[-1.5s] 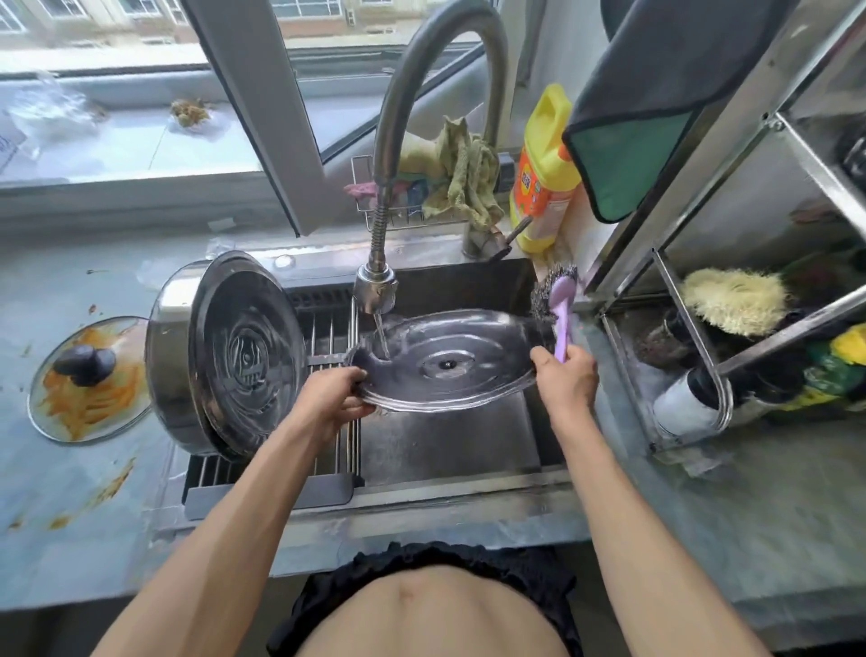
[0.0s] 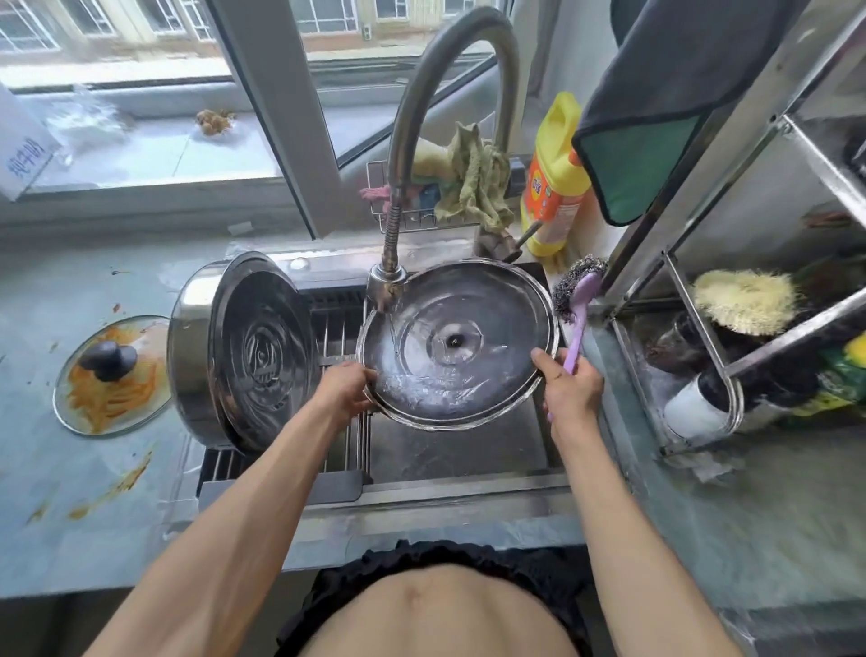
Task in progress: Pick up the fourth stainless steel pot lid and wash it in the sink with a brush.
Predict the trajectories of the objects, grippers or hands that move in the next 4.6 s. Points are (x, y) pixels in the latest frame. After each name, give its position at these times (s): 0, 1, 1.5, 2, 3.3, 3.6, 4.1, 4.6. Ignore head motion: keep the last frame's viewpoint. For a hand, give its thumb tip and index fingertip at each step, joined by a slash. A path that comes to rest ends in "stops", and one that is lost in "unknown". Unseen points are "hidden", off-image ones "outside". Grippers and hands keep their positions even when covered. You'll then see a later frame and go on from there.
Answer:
stainless steel pot lid: (456, 344) (409, 343) (428, 334) (429, 365) (476, 374) (464, 376) (439, 376) (416, 373)
purple-handled steel wool brush: (580, 307) (515, 361) (552, 331) (540, 326) (586, 314) (593, 343) (531, 349) (476, 341)
left hand: (370, 383)/(376, 370) (336, 353)/(334, 337) (338, 390)/(344, 368) (367, 391)/(367, 382) (438, 407)/(438, 372) (385, 385)/(386, 375) (381, 397)/(375, 348) (373, 417)/(376, 370)
right hand: (534, 349)/(549, 353) (483, 392)/(496, 394) (508, 371)/(520, 362) (518, 358)/(533, 367) (540, 354)/(545, 345) (548, 378)/(554, 366) (531, 388)/(538, 400) (440, 340)/(462, 352)

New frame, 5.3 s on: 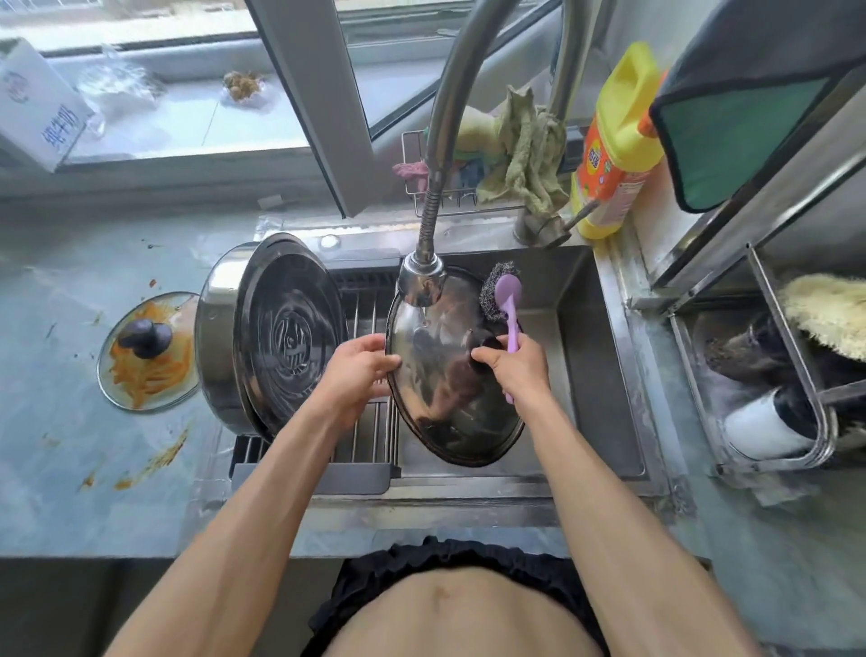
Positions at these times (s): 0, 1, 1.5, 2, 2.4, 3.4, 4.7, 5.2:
purple-handled steel wool brush: (510, 312) (525, 328) (519, 315) (523, 341) (527, 324) (504, 307) (535, 330) (523, 305)
left hand: (396, 367)/(406, 351) (408, 395)/(414, 373) (396, 358)/(404, 351) (404, 421)/(413, 396) (408, 355)/(410, 352) (388, 359)/(387, 337) (407, 408)/(403, 385) (418, 370)/(403, 357)
right hand: (473, 350)/(491, 343) (487, 340)/(510, 357) (475, 351)/(499, 346) (485, 347)/(506, 363) (481, 353)/(504, 357) (470, 356)/(489, 338) (483, 330)/(530, 336) (481, 346)/(501, 340)

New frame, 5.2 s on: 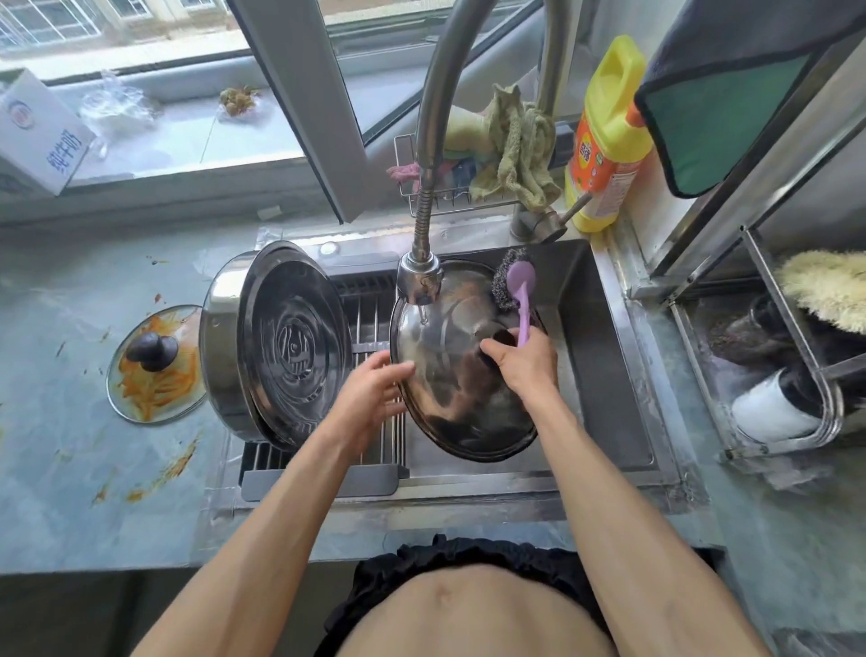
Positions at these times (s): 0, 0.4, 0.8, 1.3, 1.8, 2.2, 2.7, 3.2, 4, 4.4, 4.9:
stainless steel pot lid: (465, 360) (465, 354) (470, 379) (463, 371) (467, 345) (500, 377) (513, 353) (454, 359) (430, 331) (431, 333) (437, 345)
purple-handled steel wool brush: (522, 299) (515, 292) (547, 315) (549, 324) (567, 330) (616, 334) (649, 342) (582, 351) (532, 388) (549, 365) (551, 358)
left hand: (421, 368)/(406, 357) (405, 387)/(410, 364) (401, 416)/(404, 388) (394, 415)/(398, 394) (398, 383)/(401, 361) (447, 376)/(474, 369) (459, 395)/(463, 351) (380, 373)/(375, 362) (392, 375)/(358, 340) (358, 346)/(366, 329) (360, 346)/(365, 331)
right hand: (483, 342)/(503, 336) (492, 333)/(510, 317) (544, 339)/(547, 343) (555, 360)/(546, 364) (573, 361)/(564, 368) (583, 316)/(591, 336) (603, 366)/(608, 360) (549, 370)/(557, 374) (497, 398)/(506, 397) (512, 380)/(525, 382) (521, 393)/(534, 385)

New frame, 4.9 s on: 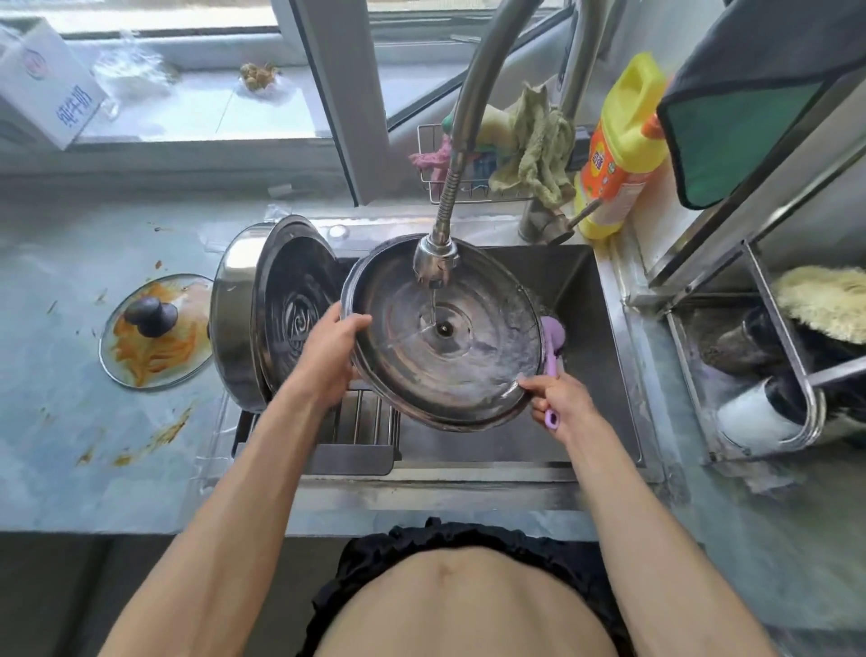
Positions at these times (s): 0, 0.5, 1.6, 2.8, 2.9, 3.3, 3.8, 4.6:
stainless steel pot lid: (442, 332) (453, 323) (455, 349) (470, 334) (468, 337) (480, 331) (486, 332) (486, 374)
purple-handled steel wool brush: (551, 355) (565, 342) (557, 367) (569, 349) (556, 346) (535, 269) (527, 262) (580, 379)
left hand: (367, 326)/(373, 312) (381, 357)/(377, 336) (386, 344)/(376, 339) (399, 321)/(405, 303) (410, 309)/(419, 295) (414, 308)/(422, 310) (423, 323)/(432, 314) (412, 349)/(420, 341)
right hand: (518, 387)/(532, 379) (525, 378)/(534, 365) (533, 385)/(543, 391) (574, 360)/(580, 373) (570, 362)/(576, 362) (543, 268)/(579, 235) (544, 258)/(549, 264) (560, 415)/(560, 413)

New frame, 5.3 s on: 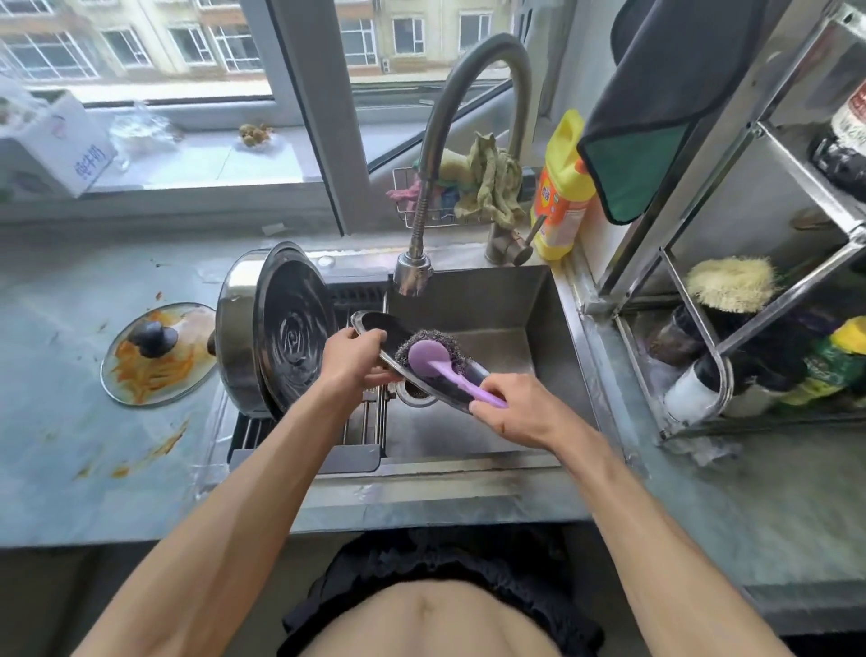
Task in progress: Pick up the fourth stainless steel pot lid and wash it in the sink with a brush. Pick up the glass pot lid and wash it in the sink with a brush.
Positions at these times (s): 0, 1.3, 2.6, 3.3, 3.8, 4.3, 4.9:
stainless steel pot lid: (426, 363) (334, 336) (298, 328) stops
purple-handled steel wool brush: (448, 370) (315, 257) (145, 225) (195, 183) (460, 310) (536, 342) (560, 342)
glass pot lid with black knob: (160, 354) (160, 354) (160, 352) (135, 281) (354, 360) (437, 360) (470, 362)
left hand: (384, 340)/(385, 337) (246, 315)/(250, 285) (131, 332)/(142, 330) (92, 238)/(88, 199) (363, 320)/(372, 277) (458, 341)/(457, 312) (427, 333)/(408, 343)
right hand: (472, 407)/(489, 412) (308, 307)/(316, 307) (166, 247)/(165, 241) (220, 224)/(206, 223) (471, 349)/(473, 356) (511, 355)/(518, 365) (526, 368)/(538, 358)

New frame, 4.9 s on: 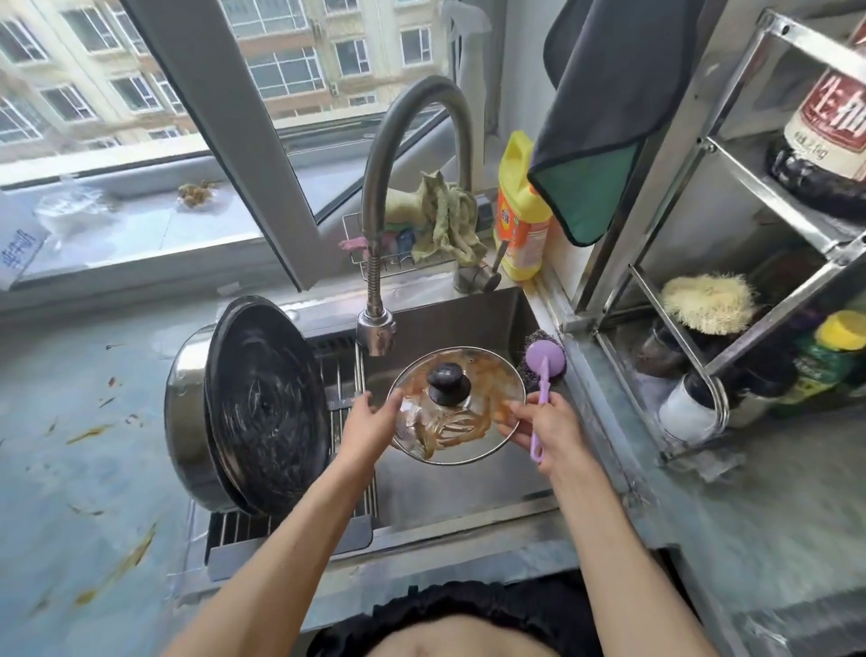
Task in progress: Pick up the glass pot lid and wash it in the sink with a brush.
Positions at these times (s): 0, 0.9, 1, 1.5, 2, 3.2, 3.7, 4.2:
purple-handled steel wool brush: (544, 377) (472, 318) (479, 322) (466, 318) (468, 318) (413, 377) (399, 381) (418, 372)
glass pot lid with black knob: (455, 405) (421, 361) (423, 357) (424, 370) (433, 365) (418, 404) (400, 416) (395, 411)
left hand: (403, 389)/(386, 398) (377, 355)/(385, 353) (378, 351)/(387, 351) (379, 376)/(388, 366) (389, 374)/(392, 365) (379, 397)/(393, 388) (356, 402)/(370, 393) (348, 396)/(360, 389)
right hand: (513, 409)/(524, 397) (492, 290)/(495, 276) (490, 289)/(498, 278) (484, 300)/(497, 256) (496, 286)/(499, 256) (451, 381)/(455, 392) (447, 391)/(423, 382) (459, 376)/(439, 374)

